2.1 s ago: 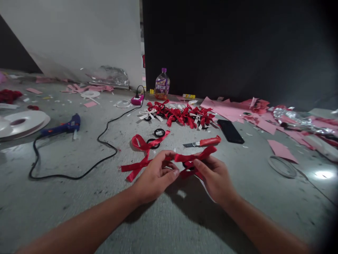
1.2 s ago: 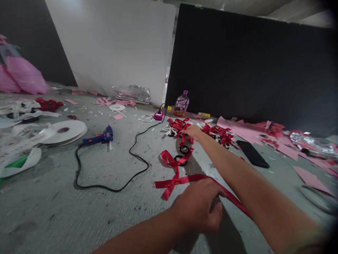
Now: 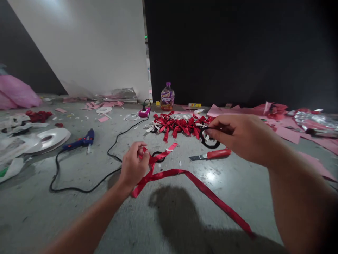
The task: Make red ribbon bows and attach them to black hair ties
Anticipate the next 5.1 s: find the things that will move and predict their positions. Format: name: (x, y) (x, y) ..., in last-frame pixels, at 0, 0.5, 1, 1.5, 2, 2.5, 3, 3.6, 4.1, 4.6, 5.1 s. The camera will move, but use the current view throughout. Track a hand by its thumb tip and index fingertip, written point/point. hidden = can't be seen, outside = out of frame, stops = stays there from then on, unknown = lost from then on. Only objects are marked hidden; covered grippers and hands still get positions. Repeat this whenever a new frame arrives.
red satin ribbon: (152, 160) (146, 155) (174, 148) (192, 109) (197, 136) (199, 133) (199, 120) (204, 114) (199, 116) (211, 135) (203, 143)
black hair tie: (210, 138) (185, 161) stops
left hand: (149, 153)/(149, 148) (143, 144)/(146, 150) (183, 154)/(181, 159) (166, 103)/(154, 118) (200, 122)/(194, 131) (203, 133)/(208, 138) (198, 124)/(213, 106) (204, 119)/(201, 111) (205, 121)/(201, 126) (195, 147)/(193, 153) (198, 150)/(193, 154)
right hand: (208, 131)/(209, 133) (187, 156)/(185, 156) (185, 152)/(169, 143) (259, 109)/(245, 110) (196, 132)/(188, 115) (208, 119)/(201, 109) (203, 124)/(194, 121) (206, 113)/(206, 124) (201, 117)/(198, 121) (227, 120)/(214, 110) (202, 140)/(192, 129)

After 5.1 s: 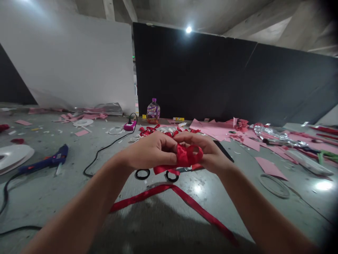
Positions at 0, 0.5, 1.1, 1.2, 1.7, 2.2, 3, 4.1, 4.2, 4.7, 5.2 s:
red satin ribbon: (186, 155) (184, 143) (182, 139) (180, 139) (179, 137) (183, 137) (187, 139) (183, 136) (183, 137) (177, 136) (181, 140)
left hand: (181, 162)/(177, 167) (180, 148)/(178, 151) (180, 144)/(179, 144) (180, 143)/(179, 145) (176, 139)/(172, 144) (174, 141)/(174, 144) (178, 143)/(182, 138) (179, 127)/(180, 131) (181, 128)/(181, 131) (162, 121)/(164, 130) (177, 126)/(177, 126)
right hand: (184, 152)/(176, 142) (183, 144)/(181, 148) (183, 136)/(188, 148) (182, 136)/(186, 147) (184, 138)/(184, 140) (177, 146)/(180, 148) (187, 132)/(188, 139) (187, 131)/(187, 129) (188, 130)/(185, 132) (189, 131)/(189, 139) (177, 138)/(178, 141)

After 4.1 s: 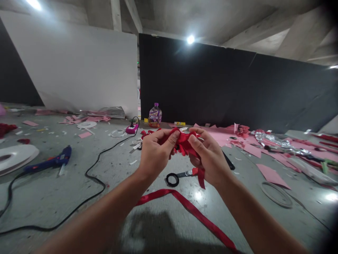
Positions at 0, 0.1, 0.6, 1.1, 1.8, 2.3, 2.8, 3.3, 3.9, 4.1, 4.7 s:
left hand: (181, 132)/(181, 136) (182, 133)/(182, 136) (164, 126)/(166, 134) (178, 131)/(178, 131) (189, 145)/(189, 150) (178, 133)/(175, 143) (188, 141)/(185, 148) (198, 161)/(192, 150) (187, 137)/(189, 143) (178, 130)/(181, 137) (182, 136)/(182, 144)
right hand: (188, 136)/(187, 134) (189, 135)/(185, 136) (190, 136)/(190, 143) (178, 143)/(178, 145) (182, 147)/(184, 133) (187, 142)/(185, 136) (189, 140)/(190, 135) (194, 136)/(197, 130) (186, 138)/(187, 133) (188, 138)/(191, 134) (190, 137)/(195, 135)

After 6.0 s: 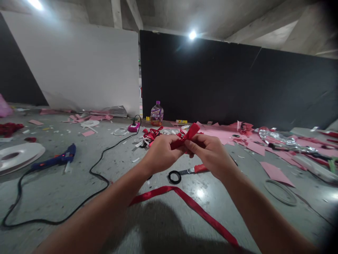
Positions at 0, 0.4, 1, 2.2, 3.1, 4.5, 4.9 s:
red satin ribbon: (186, 138) (189, 138) (189, 139) (180, 137) (185, 138) (192, 135) (191, 135)
left hand: (188, 148)/(189, 155) (191, 150)/(193, 154) (188, 142)/(192, 150) (188, 136)/(187, 143) (189, 136)/(184, 145) (187, 145)/(188, 132) (191, 143)/(191, 141)
right hand: (184, 141)/(184, 147) (187, 141)/(189, 147) (186, 141)/(189, 150) (181, 143)/(181, 149) (189, 135)/(190, 135) (191, 134)/(190, 141) (189, 135)/(188, 142)

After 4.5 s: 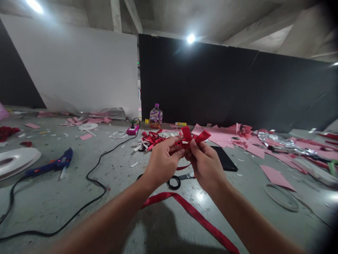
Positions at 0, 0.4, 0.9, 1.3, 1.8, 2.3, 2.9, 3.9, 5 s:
red satin ribbon: (191, 140) (189, 140) (186, 144) (184, 142) (183, 145) (184, 146) (181, 146) (192, 144) (132, 166)
left hand: (186, 150)/(187, 136) (190, 149)/(190, 146) (185, 144)/(185, 149) (183, 141)/(184, 144) (189, 143)/(190, 150) (190, 152)/(183, 160) (186, 147)/(187, 153) (192, 151)/(189, 161) (137, 162)/(133, 172)
right hand: (190, 139)/(189, 147) (188, 140)/(187, 147) (186, 142)/(181, 147) (190, 139)/(184, 144) (187, 141)/(181, 134) (190, 138)/(182, 139) (186, 145)/(184, 144) (192, 141)/(195, 149) (183, 186)/(183, 186)

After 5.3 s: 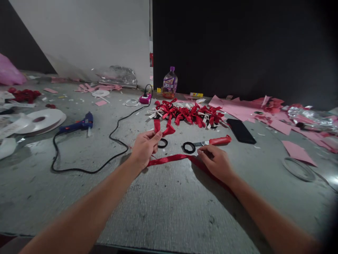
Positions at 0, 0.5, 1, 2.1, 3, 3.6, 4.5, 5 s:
red satin ribbon: (161, 133) (157, 130) (154, 129) (179, 167) (183, 193) stops
black hair tie: (189, 147) (189, 147) (189, 147) (202, 145) (182, 149) (189, 155) (195, 165) (192, 158)
red utility knife: (214, 142) (214, 142) (214, 142) (214, 142) (213, 142) (216, 156) (215, 177) (209, 167)
left hand: (163, 131)/(158, 140) (159, 127)/(154, 138) (153, 126)/(150, 137) (180, 169)/(173, 177) (184, 152)/(180, 161) (192, 161)/(190, 164) (197, 168)/(194, 173) (193, 157)/(190, 163)
right hand: (199, 151)/(198, 153) (200, 151)/(199, 150) (204, 153)/(203, 154) (207, 151)/(202, 151) (209, 146)/(206, 141) (204, 155)/(204, 146) (203, 167)/(197, 162) (203, 163)/(197, 157)

